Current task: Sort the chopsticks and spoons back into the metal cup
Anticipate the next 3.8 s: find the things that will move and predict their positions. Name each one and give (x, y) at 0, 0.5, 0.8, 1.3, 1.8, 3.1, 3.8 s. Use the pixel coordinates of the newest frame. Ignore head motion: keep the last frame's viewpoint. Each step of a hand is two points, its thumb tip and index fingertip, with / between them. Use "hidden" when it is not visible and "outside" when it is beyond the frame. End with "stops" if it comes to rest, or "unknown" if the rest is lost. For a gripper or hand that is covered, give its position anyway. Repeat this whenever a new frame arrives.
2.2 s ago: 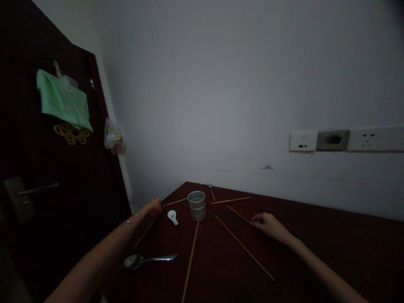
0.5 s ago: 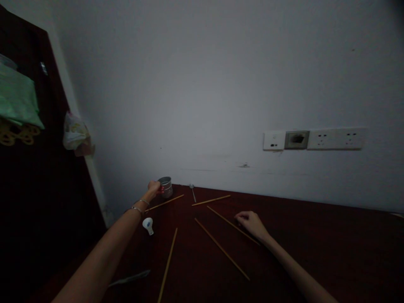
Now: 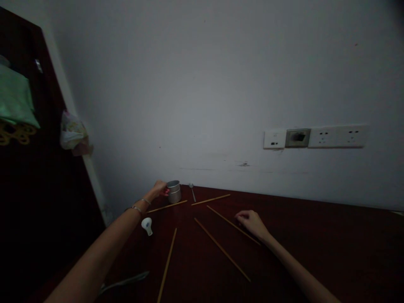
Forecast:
wooden chopstick: (222, 249) (222, 249) (222, 249) (222, 249) (222, 249) (215, 264) (207, 244)
wooden chopstick: (233, 225) (233, 225) (233, 225) (233, 225) (227, 229) (221, 229) (221, 227)
left hand: (169, 185)/(170, 187) (172, 183)/(173, 186) (171, 182)/(170, 188) (176, 212)/(169, 213) (176, 238)/(169, 243) (205, 234)/(203, 247) (256, 236)/(256, 236)
right hand: (238, 217)/(235, 220) (239, 217)/(235, 220) (238, 218)/(235, 220) (226, 207)/(224, 204) (222, 217)/(219, 208) (221, 214)/(221, 207) (263, 225)/(258, 214)

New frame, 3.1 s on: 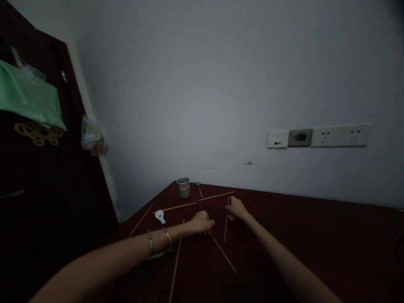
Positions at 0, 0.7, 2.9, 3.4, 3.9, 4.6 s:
wooden chopstick: (222, 250) (215, 240) stops
left hand: (213, 223)/(211, 234) (259, 226)/(259, 227) (272, 233)/(270, 232) (268, 231)/(264, 225) (270, 233)/(265, 226) (270, 233)/(265, 225)
right hand: (226, 208)/(227, 202) (265, 217)/(261, 208) unknown

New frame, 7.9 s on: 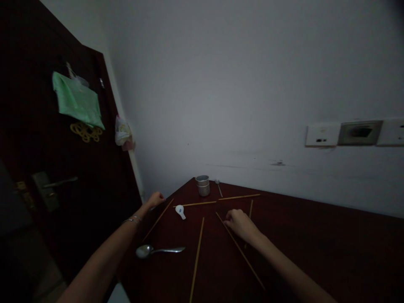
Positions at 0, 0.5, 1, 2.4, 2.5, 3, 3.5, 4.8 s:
wooden chopstick: (159, 218) (159, 218) (155, 219) (323, 270) (330, 274) (339, 284) (330, 284) (298, 294)
wooden chopstick: (240, 250) (240, 250) (239, 249) (344, 282) (346, 283) (351, 291) (339, 290) (305, 299)
left hand: (167, 201)/(163, 203) (173, 206)/(169, 207) (171, 203)/(167, 205) (306, 214)/(305, 215) (310, 216)/(309, 218) (318, 224)/(315, 225) (316, 225)/(313, 227) (290, 231)/(284, 234)
right hand: (227, 222)/(227, 222) (223, 225)/(225, 223) (226, 225)/(225, 224) (315, 221)/(314, 221) (317, 224)/(316, 225) (318, 230)/(318, 230) (313, 233)/(314, 232) (288, 244)/(291, 245)

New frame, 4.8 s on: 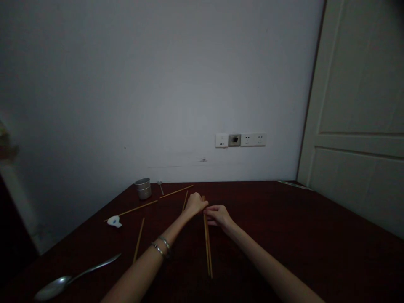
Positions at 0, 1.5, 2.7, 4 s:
wooden chopstick: (206, 237) (200, 244) (200, 235) (200, 235)
wooden chopstick: (208, 237) (202, 244) (202, 235) (202, 235)
wooden chopstick: (133, 210) (133, 210) (133, 210) (142, 205)
left hand: (206, 203)/(204, 207) (203, 209)/(199, 214) unknown
right hand: (204, 211)/(206, 211) (200, 230)/(206, 233) (185, 208)/(188, 212) (192, 184)/(191, 186)

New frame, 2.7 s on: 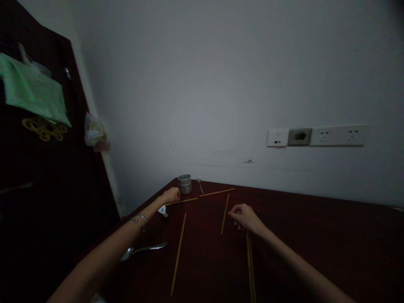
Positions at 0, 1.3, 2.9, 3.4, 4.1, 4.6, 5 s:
wooden chopstick: (179, 202) (185, 197) (193, 183) (229, 180) (292, 211) (286, 218) (287, 221)
wooden chopstick: (217, 192) (217, 192) (230, 173) (255, 181) (284, 212) (279, 221) (280, 223)
right hand: (229, 214)/(231, 219) (234, 187)/(232, 188) (246, 176)/(244, 176) (272, 175)/(270, 177) (289, 175)/(286, 178) (276, 182)/(274, 185) (275, 185)/(273, 188)

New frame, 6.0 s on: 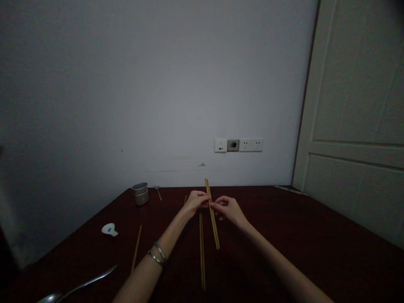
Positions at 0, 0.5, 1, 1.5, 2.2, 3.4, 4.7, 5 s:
wooden chopstick: (211, 214) (211, 218) (210, 222) (211, 244) hidden (209, 257) stops
wooden chopstick: (213, 214) (213, 218) (212, 222) (213, 244) hidden (211, 257) stops
wooden chopstick: (186, 199) (186, 199) (186, 199) (186, 199) (186, 199) (186, 199) (183, 215) (195, 210)
wooden chopstick: (136, 249) (136, 249) (136, 249) (136, 249) (136, 249) (136, 249) (131, 274) (157, 242)
left hand: (213, 197)/(211, 200) (210, 201)/(209, 203) (212, 204)/(209, 206) (196, 197)/(196, 199) (195, 201)/(196, 202) (194, 197)/(195, 198) (146, 233)/(143, 235) (163, 209)/(157, 215)
right hand: (213, 203)/(215, 204) (210, 213)/(213, 211) (210, 217)/(213, 214) (209, 239)/(211, 232) unknown

